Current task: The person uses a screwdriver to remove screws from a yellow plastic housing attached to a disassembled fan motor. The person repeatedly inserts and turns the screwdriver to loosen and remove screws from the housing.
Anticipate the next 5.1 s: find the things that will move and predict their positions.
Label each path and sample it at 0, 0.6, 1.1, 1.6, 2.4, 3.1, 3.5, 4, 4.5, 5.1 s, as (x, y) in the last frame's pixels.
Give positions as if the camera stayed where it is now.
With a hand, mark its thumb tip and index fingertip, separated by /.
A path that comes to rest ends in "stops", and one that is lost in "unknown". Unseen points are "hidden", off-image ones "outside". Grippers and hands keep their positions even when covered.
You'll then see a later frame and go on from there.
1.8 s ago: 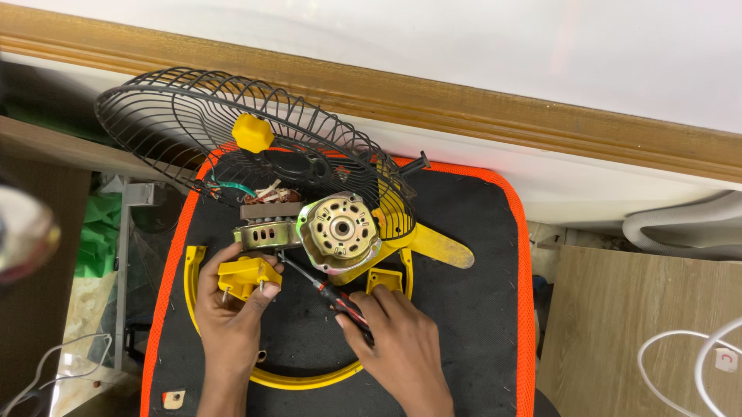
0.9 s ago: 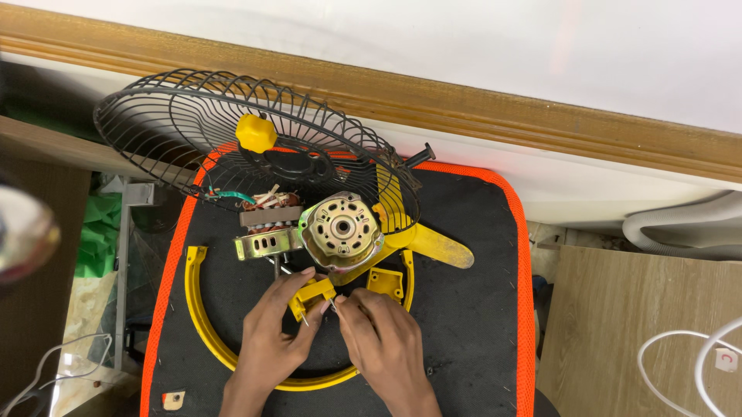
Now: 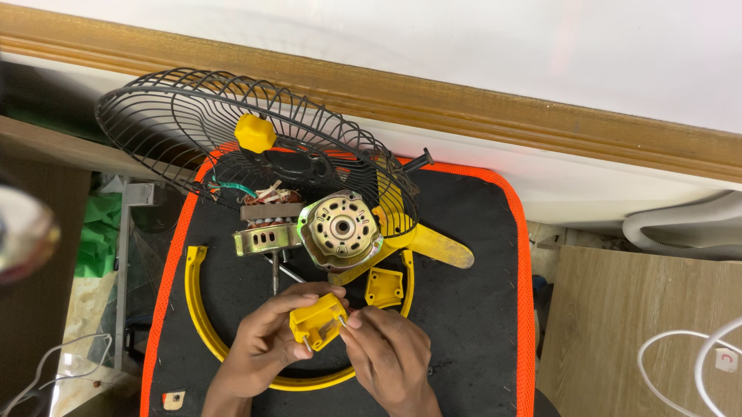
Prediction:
yellow plastic housing with screws: (318, 321) (325, 328) (328, 318) (328, 317) (323, 301) (271, 292) (269, 301) (277, 285) (267, 304) (299, 305)
red and black screwdriver: (292, 276) (292, 276) (292, 276) (292, 276) (292, 276) (292, 276) (329, 302) (342, 304) (390, 276) (379, 321)
left hand: (313, 348)/(319, 298) (323, 366)/(325, 306) (328, 355)/(326, 292) (322, 346)/(329, 297) (314, 326)/(326, 283) (276, 292)/(288, 268) (284, 311)/(285, 275) (286, 294)/(280, 244) (307, 323)/(254, 255) (311, 326)/(310, 274)
right hand: (340, 326)/(355, 316) (345, 317)/(359, 315) (351, 315)/(358, 309) (349, 316)/(358, 309) (343, 305)/(351, 297) (319, 331)/(332, 306) (337, 318)/(342, 300) (358, 299)/(365, 285) (426, 286)/(445, 265) (395, 345)/(424, 338)

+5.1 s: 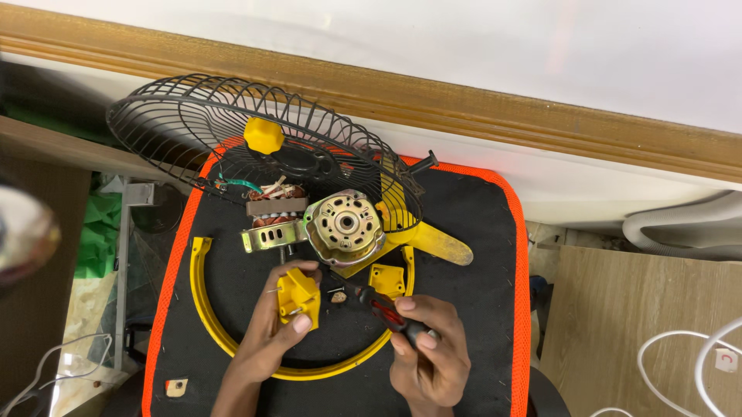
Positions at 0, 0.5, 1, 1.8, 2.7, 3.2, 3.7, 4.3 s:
yellow plastic housing with screws: (298, 298) (285, 279) (289, 273) (271, 279) (294, 276) (302, 277) (300, 278) (279, 308)
red and black screwdriver: (378, 306) (372, 329) (321, 350) (391, 333) (404, 308) (402, 293) (401, 290) (395, 300)
left hand: (310, 319)/(309, 268) (295, 291)/(287, 245) (312, 307)/(285, 241) (226, 270)/(275, 223) (280, 276)/(312, 242) (306, 277)/(314, 249) (304, 274)/(322, 253) (278, 308)/(300, 275)
right hand: (393, 336)/(422, 328) (368, 351)/(389, 354) (309, 364)/(321, 339) (406, 336)/(497, 336) (418, 311)/(498, 305) (460, 301)/(466, 277) (459, 295)/(458, 285) (451, 297)/(448, 287)

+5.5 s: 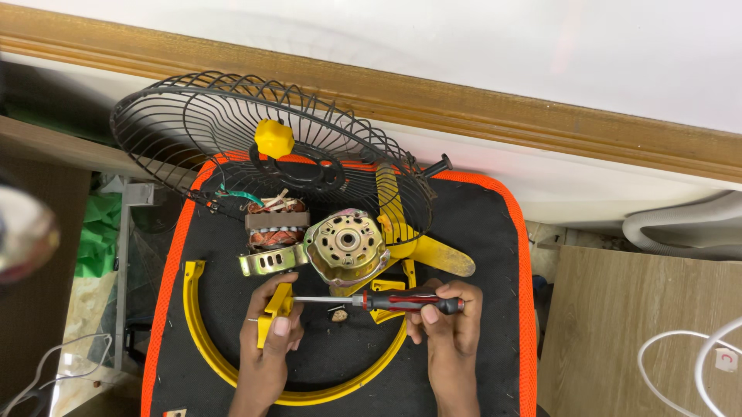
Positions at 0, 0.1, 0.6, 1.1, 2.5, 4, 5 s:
yellow plastic housing with screws: (276, 312) (273, 312) (277, 301) (261, 315) (259, 313) (260, 301) (259, 310)
red and black screwdriver: (383, 301) (380, 301) (375, 284) (361, 294) stops
left hand: (282, 314)/(291, 279) (281, 312)/(289, 278) (288, 300)/(289, 265) (268, 312)/(274, 279) (266, 309)/(277, 280) (267, 297)/(276, 268) (264, 309)/(272, 275)
right hand: (427, 305)/(438, 292) (426, 298)/(435, 290) (426, 269)/(423, 268) (413, 276)/(409, 275) (411, 303)/(413, 292) (405, 286)/(405, 280) (411, 293)/(416, 275)

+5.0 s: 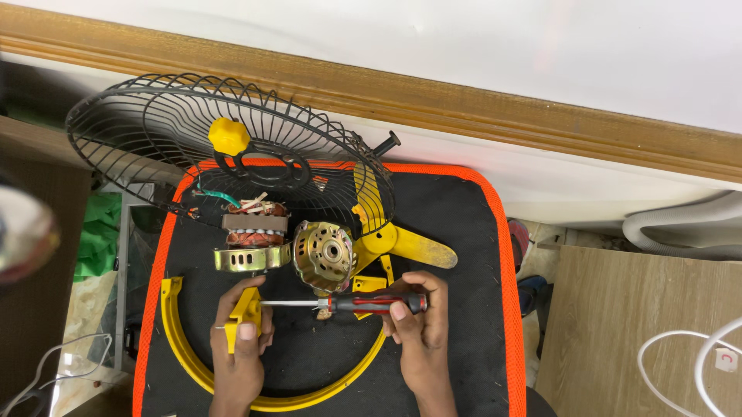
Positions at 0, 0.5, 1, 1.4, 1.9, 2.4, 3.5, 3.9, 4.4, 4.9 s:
yellow plastic housing with screws: (243, 316) (267, 312) (280, 305) (271, 305) (254, 303) (254, 306) (260, 304) (256, 304) (244, 299) (240, 299)
red and black screwdriver: (347, 303) (371, 305) (386, 307) (377, 297) (363, 301) (366, 301) (368, 301) (366, 301) (358, 308) (351, 306)
left hand: (246, 316)/(259, 281) (280, 314)/(282, 277) (299, 308)/(295, 268) (289, 309)/(286, 261) (266, 307)/(272, 263) (262, 318)/(275, 264) (270, 315)/(280, 264) (261, 316)/(278, 265) (216, 318)/(273, 259) (232, 300)/(269, 262)
right hand: (397, 299)/(403, 279) (421, 306)/(423, 291) (443, 310)/(445, 296) (426, 309)/(432, 289) (415, 306)/(419, 293) (416, 305)/(420, 292) (421, 304)/(425, 286) (415, 307)/(422, 290) (404, 323)/(415, 303) (401, 325)/(403, 311)

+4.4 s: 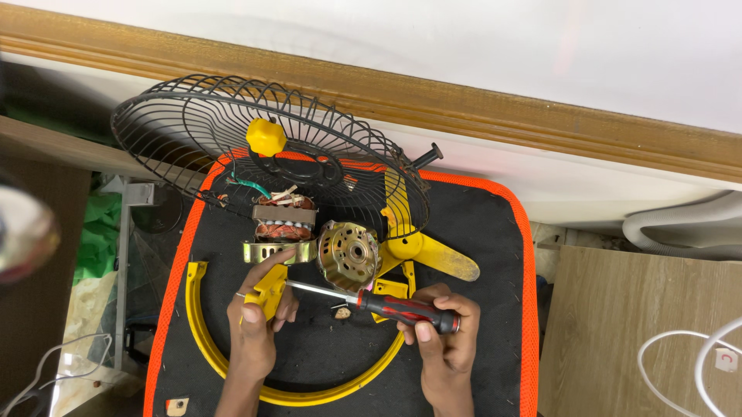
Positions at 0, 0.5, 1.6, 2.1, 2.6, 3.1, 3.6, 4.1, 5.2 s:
yellow plastic housing with screws: (267, 292) (263, 292) (277, 288) (269, 299) (264, 288) (260, 302) (267, 290) (276, 305) (273, 303)
red and black screwdriver: (377, 303) (370, 301) (372, 290) (369, 302) (364, 293) (363, 307) (369, 292) (378, 303) (375, 301)
left hand: (244, 309)/(292, 255) (258, 292)/(288, 257) (282, 291)/(298, 254) (274, 300)/(289, 263) (266, 289)/(284, 254) (261, 302)/(280, 266) (272, 293)/(285, 257) (284, 307)/(292, 268) (285, 304)/(289, 267)
right hand: (422, 318)/(433, 299) (419, 321)/(421, 308) (432, 289)/(423, 283) (428, 299)/(417, 296) (415, 292)/(411, 286) (415, 313)/(414, 299) (417, 296)/(418, 284) (424, 309)/(433, 290) (425, 306)/(425, 292)

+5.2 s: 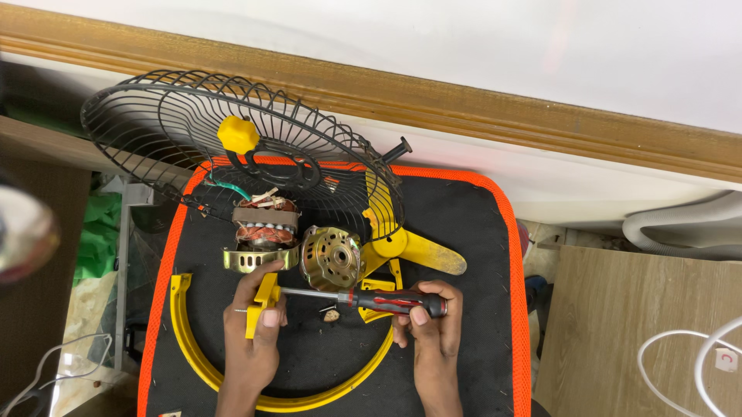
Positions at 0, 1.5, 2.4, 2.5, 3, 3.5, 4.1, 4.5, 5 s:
yellow plastic housing with screws: (262, 302) (258, 292) (251, 296) (249, 293) (232, 297) (235, 293) (238, 292) stops
red and black screwdriver: (366, 299) (363, 293) (352, 298) (352, 295) (335, 315) (334, 320) (334, 317) (335, 311) (335, 311)
left hand: (272, 304)/(279, 266) (256, 295)/(281, 258) (251, 298)/(270, 261) (241, 293)/(269, 258) (219, 292)/(247, 261) (220, 288)/(252, 262) (224, 287)/(253, 263) (230, 283)/(255, 260) (235, 282)/(257, 261)
right hand: (417, 304)/(417, 289) (408, 298)/(418, 280) (427, 300)/(405, 292) (433, 299)/(404, 290) (425, 267)/(421, 258) (358, 234)/(370, 201) (363, 242)/(391, 206) (370, 255)/(399, 199) (373, 251)/(381, 220)

